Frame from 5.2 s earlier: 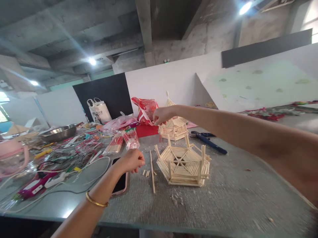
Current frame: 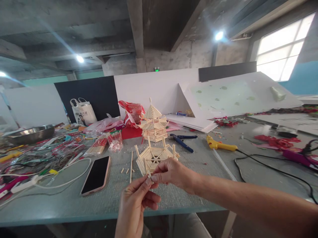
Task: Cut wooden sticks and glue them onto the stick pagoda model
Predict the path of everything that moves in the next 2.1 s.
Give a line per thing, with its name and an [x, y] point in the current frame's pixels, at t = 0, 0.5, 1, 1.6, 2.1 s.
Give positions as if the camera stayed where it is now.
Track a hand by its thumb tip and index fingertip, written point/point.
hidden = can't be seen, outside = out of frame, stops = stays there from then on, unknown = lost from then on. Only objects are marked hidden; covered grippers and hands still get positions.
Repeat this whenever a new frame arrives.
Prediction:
short wooden stick piece: [150, 177] [151, 180] [152, 181] [157, 189] [161, 195]
left hand: [152, 180]/[154, 179] [155, 184]/[152, 183] [156, 188]/[154, 186] [160, 195]/[157, 193] [165, 196]/[161, 195]
right hand: [150, 179]/[151, 183] [154, 185]/[153, 189] [153, 187]/[154, 189] [159, 195]/[158, 197] [162, 191]/[162, 192]

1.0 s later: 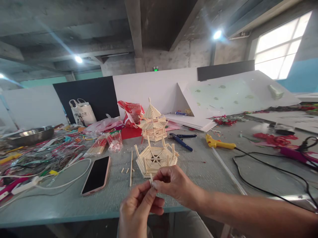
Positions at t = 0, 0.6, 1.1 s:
short wooden stick piece: [152, 180] [156, 188] [160, 193]
left hand: [155, 187]/[154, 184] [160, 193]/[156, 191] [165, 194]/[160, 193]
right hand: [153, 185]/[153, 188] [159, 193]/[158, 195] [162, 190]/[162, 190]

